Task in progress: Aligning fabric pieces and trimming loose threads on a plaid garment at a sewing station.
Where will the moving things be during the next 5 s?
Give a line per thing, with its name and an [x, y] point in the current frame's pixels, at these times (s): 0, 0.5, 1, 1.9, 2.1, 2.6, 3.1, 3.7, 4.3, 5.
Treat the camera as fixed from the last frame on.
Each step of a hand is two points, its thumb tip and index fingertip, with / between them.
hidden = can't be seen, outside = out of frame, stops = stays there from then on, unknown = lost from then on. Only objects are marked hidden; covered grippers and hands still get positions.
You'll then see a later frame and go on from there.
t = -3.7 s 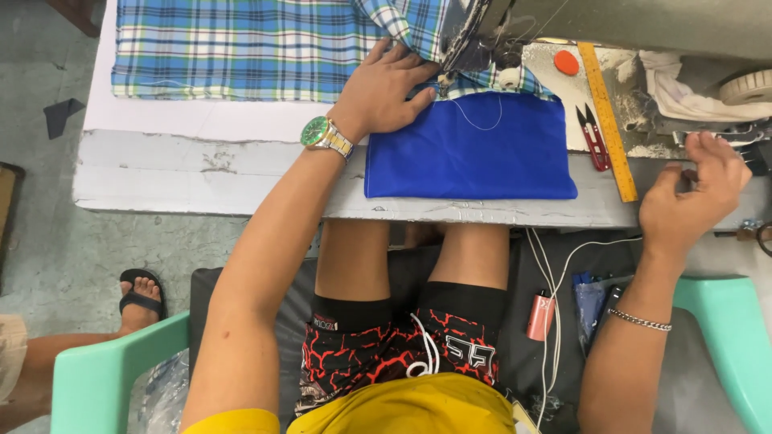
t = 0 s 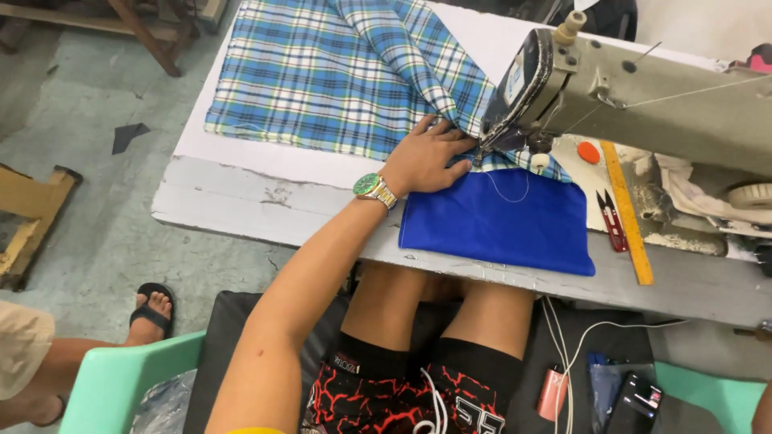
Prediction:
blue plaid garment with solid blue panel: [392, 102] [379, 87] [313, 113] [308, 144] [316, 141] [324, 123] [322, 124] [323, 125] [335, 144] [324, 134]
red thread snips: [612, 222] [612, 222] [612, 222] [560, 236] [486, 232] [381, 210] [374, 203] [368, 186] [368, 187] [492, 232]
left hand: [471, 163]/[475, 144] [432, 148]/[442, 134] [316, 135]/[319, 121] [305, 182]/[313, 179] [323, 187]/[319, 179] [359, 164]/[356, 165] [351, 151]/[339, 167] [353, 157]/[344, 166] [340, 148]/[332, 161] [365, 179]/[359, 177]

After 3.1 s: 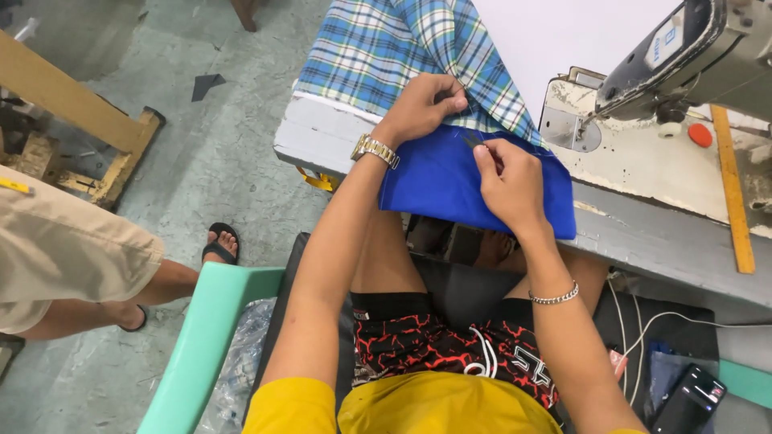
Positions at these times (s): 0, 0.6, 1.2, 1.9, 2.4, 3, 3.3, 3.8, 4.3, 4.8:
blue plaid garment with solid blue panel: [446, 66] [447, 67] [462, 85] [446, 77] [438, 64] [444, 73] [448, 48] [420, 47] stops
red thread snips: [482, 151] [476, 135] [482, 134] [599, 193] [509, 177] [483, 95] [494, 62] [468, 100] [453, 89] [454, 83]
left hand: [469, 97]/[454, 112] [471, 102]/[459, 111] [465, 90]/[455, 102] [478, 126]/[471, 124] [427, 57]/[423, 78] [436, 56]/[447, 100] [453, 91]/[445, 100] [398, 39]/[398, 36] [398, 38]/[405, 32] [404, 42]/[407, 43]
right hand: [481, 147]/[477, 155] [470, 131]/[481, 156] [488, 133]/[475, 145] [569, 192]/[594, 195] [494, 176]/[489, 186] [485, 94]/[445, 96] [507, 46]/[484, 80] [475, 103]/[454, 123] [450, 95]/[444, 116] [448, 90]/[445, 109]

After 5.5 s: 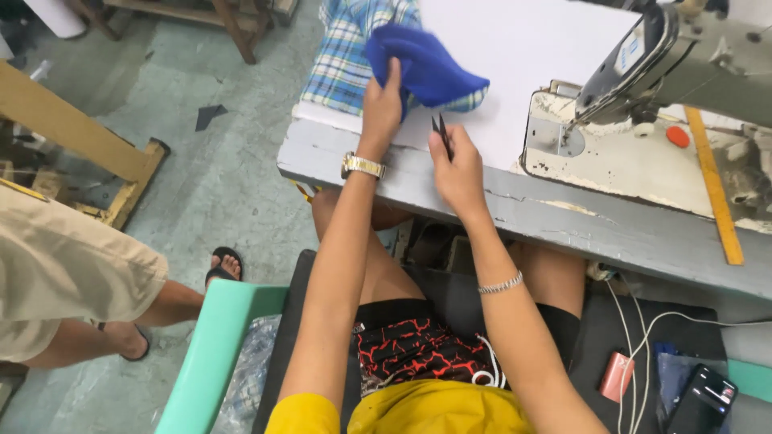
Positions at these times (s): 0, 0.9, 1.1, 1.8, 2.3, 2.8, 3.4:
blue plaid garment with solid blue panel: [408, 60] [365, 36] [373, 38] [359, 52] [361, 58] [359, 60] [363, 68]
red thread snips: [444, 137] [466, 179] [461, 175] [433, 76] [428, 112] [425, 107] [422, 103]
left hand: [396, 62]/[408, 67] [350, 52]/[317, 74] [357, 48]/[329, 75] [346, 55]/[321, 78] [342, 58]/[308, 83] [341, 60]/[309, 85] [346, 74]/[315, 95]
right hand: [434, 136]/[438, 149] [456, 179]/[451, 183] [455, 174]/[448, 179] [440, 72]/[423, 86] [437, 96]/[418, 113] [428, 98]/[417, 117] [423, 101]/[415, 118]

